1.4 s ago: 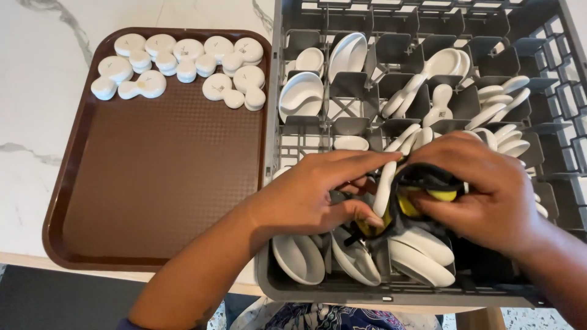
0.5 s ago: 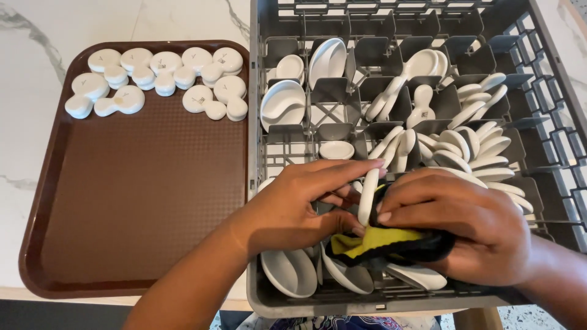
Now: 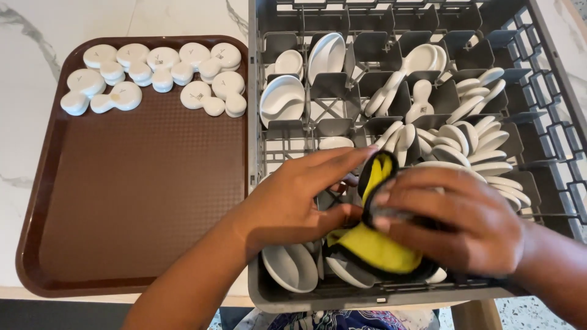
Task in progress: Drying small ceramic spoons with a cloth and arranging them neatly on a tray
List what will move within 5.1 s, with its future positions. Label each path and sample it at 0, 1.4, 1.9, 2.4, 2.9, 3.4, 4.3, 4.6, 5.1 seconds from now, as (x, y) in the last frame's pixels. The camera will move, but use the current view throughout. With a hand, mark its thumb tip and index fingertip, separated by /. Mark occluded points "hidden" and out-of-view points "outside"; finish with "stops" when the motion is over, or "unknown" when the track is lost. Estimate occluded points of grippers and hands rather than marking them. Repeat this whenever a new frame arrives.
gray and yellow cloth: (383, 234) (380, 222) (390, 209) (380, 221) (377, 232) (384, 230) (399, 182) (434, 134) (364, 186)
white two-lobed ceramic spoon: hidden (348, 203) (359, 197) (351, 201) (341, 207) (343, 197) (357, 170) (354, 167) (358, 175)
left hand: (355, 213)/(372, 152) (368, 220)/(380, 169) (346, 220)/(369, 174) (362, 216)/(371, 168) (363, 226)/(371, 174) (364, 219)/(362, 169) (352, 209)/(366, 130) (358, 209)/(364, 126) (350, 208)/(357, 144)
right hand: (379, 230)/(391, 220) (379, 225)/(379, 218) (418, 243)/(391, 188) (379, 216)/(376, 204) (377, 244)/(371, 216) (390, 228)/(382, 204) (392, 194)/(394, 131) (461, 103)/(498, 81) (371, 207)/(391, 193)

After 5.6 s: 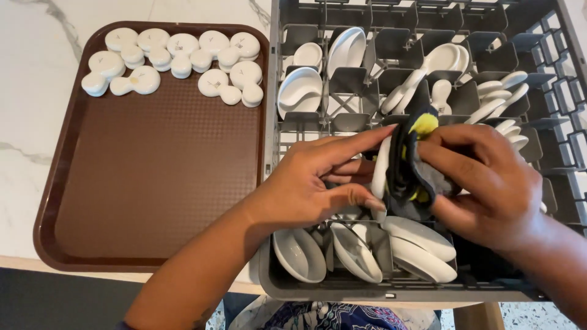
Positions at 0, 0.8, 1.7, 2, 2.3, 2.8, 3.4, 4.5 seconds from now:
gray and yellow cloth: (415, 165) (407, 186) (419, 219) (413, 194) (437, 147) (420, 168) (401, 180) (398, 180)
white two-lobed ceramic spoon: (382, 174) (383, 171) (391, 179) (383, 171) (351, 129) (201, 56) (213, 88) (220, 83)
left hand: (373, 201)/(385, 127) (373, 203)/(389, 134) (369, 210)/(398, 147) (377, 204)/(391, 128) (352, 165)/(347, 86) (220, 71)/(176, 14) (215, 78)/(191, 94) (207, 73)/(194, 89)
right hand: (435, 168)/(423, 146) (419, 208)/(411, 185) (411, 232)/(405, 192) (400, 203)/(404, 167) (437, 134)/(452, 110) (421, 161)/(430, 125) (402, 176)/(401, 146) (395, 179)/(394, 150)

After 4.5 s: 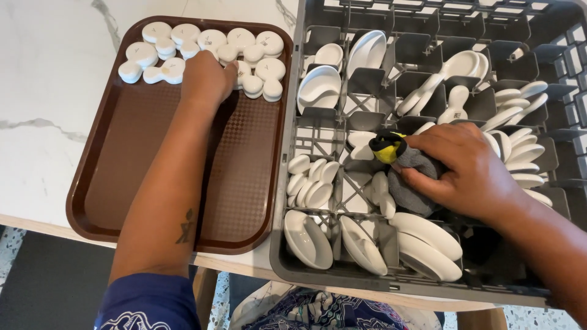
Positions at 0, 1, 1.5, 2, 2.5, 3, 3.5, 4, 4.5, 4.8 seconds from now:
gray and yellow cloth: (408, 172) (463, 130) (455, 137) (517, 126) (542, 114) (484, 158) (487, 124) (509, 123) (439, 160) (430, 164)
white two-lobed ceramic spoon: (361, 145) (361, 145) (361, 145) (361, 145) (381, 130) (436, 142) (435, 148) (444, 129) (409, 133) (404, 103)
left hand: (233, 63)/(220, 78) (329, 188)/(342, 164) (324, 181)/(335, 161) (344, 147)/(377, 152) (353, 127)/(385, 123) (435, 119)/(436, 119) (431, 189)/(447, 105) (443, 147)/(448, 102) (413, 153)/(423, 113) (408, 123)/(411, 74)
right hand: (405, 172)/(406, 143) (465, 112)/(479, 92) (453, 117)/(463, 109) outside/(578, 63) (568, 90)/(585, 78) (452, 224)/(481, 114) (456, 129)/(469, 117) (533, 127)/(549, 85) (451, 180)/(436, 141) (449, 171)/(432, 140)

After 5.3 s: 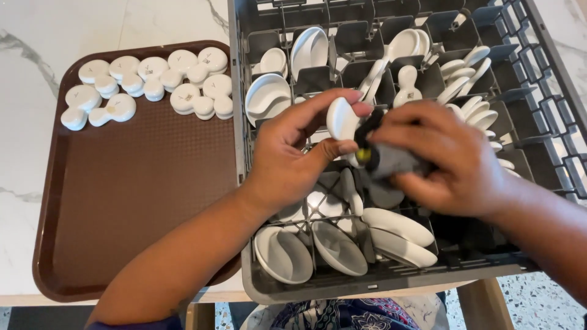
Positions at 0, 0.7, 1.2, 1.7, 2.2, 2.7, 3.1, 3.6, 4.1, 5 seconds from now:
gray and yellow cloth: (385, 160) (392, 146) (398, 144) (400, 138) (403, 165) (402, 163) (396, 170) (385, 158) (399, 139) (367, 183)
white two-lobed ceramic spoon: (343, 124) (348, 129) (351, 130) (359, 144) (362, 153) (364, 156) (360, 181) (361, 180) (370, 161) (376, 154)
left hand: (356, 145)/(354, 98) (361, 147)/(358, 100) (365, 147)/(360, 100) (362, 154)/(365, 113) (355, 164)/(368, 120) (368, 170)/(376, 125) (348, 177)/(382, 141) (360, 172)/(367, 168) (363, 170)/(370, 136) (343, 177)/(384, 138)
right hand: (394, 160)/(377, 137) (394, 145)/(385, 119) (394, 146)/(388, 121) (392, 139)/(396, 119) (396, 172)/(387, 144) (396, 162)/(387, 139) (407, 174)/(392, 151) (386, 159)/(383, 138) (395, 131)/(395, 115) (370, 197)/(362, 187)

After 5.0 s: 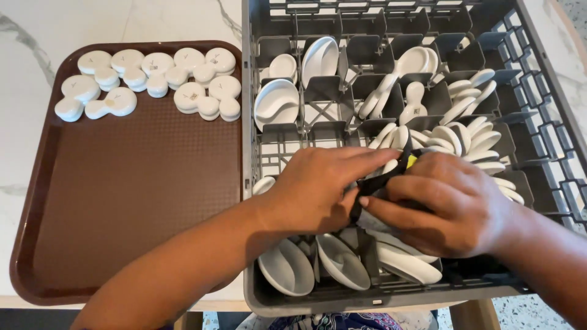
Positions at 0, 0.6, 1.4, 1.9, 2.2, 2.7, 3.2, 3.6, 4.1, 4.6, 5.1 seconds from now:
gray and yellow cloth: (381, 197) (396, 167) (394, 174) (393, 197) (399, 172) (383, 206) (416, 172) (406, 213) (378, 229) (374, 197) (382, 177)
white two-lobed ceramic spoon: (389, 168) (355, 179) (352, 185) (353, 178) (348, 173) (351, 189) (359, 188) (354, 185) (339, 144) (355, 150) (350, 149)
left hand: (353, 189)/(399, 153) (377, 181)/(383, 137) (373, 187)/(367, 168) (376, 195)/(396, 148) (377, 189)/(391, 145) (371, 212)/(391, 162) (377, 215)/(385, 157) (371, 207)/(387, 152) (360, 150)/(365, 106) (359, 156)/(385, 113) (354, 158)/(377, 111)
right hand: (383, 212)/(375, 201) (401, 170)/(399, 152) (411, 193)/(376, 153) (396, 210)/(387, 179) (399, 181)/(394, 140) (396, 230)/(379, 192) (420, 176)/(416, 140) (424, 244)/(415, 188) (399, 238)/(391, 221) (388, 199)/(376, 176) (391, 164)/(391, 142)

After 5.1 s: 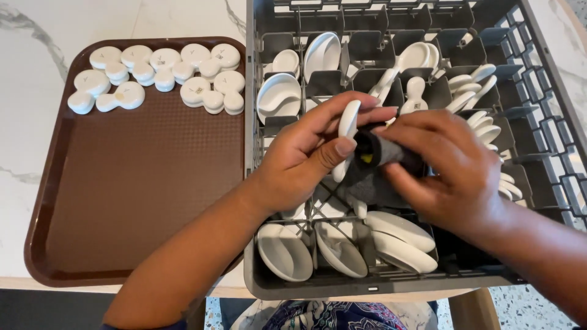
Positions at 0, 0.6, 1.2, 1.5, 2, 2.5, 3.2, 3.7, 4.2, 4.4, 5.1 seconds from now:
gray and yellow cloth: (378, 165) (381, 159) (391, 173) (399, 174) (388, 205) (397, 191) (406, 216) (403, 207) (401, 205) (402, 208) (400, 202)
white two-lobed ceramic spoon: (346, 136) (345, 138) (356, 174) (355, 178) (351, 189) (369, 193) (371, 201) (371, 194) (365, 193) (366, 194) (366, 187)
left hand: (348, 142)/(372, 100) (344, 143)/(372, 101) (353, 185)/(379, 148) (369, 190)/(373, 158) (346, 191)/(370, 177) (366, 190)/(390, 190) (358, 201)/(398, 205) (340, 187)/(392, 190) (352, 189)/(385, 187) (351, 190)/(387, 189) (349, 189)/(388, 179)
right hand: (387, 153)/(387, 131) (383, 163)/(383, 139) (384, 172)/(385, 152) (395, 156)/(397, 134) (391, 199)/(388, 171) (396, 166)/(392, 138) (393, 204)/(387, 181) (392, 178)/(384, 161) (391, 169)/(384, 154) (385, 181)/(381, 170) (386, 164)/(387, 161)

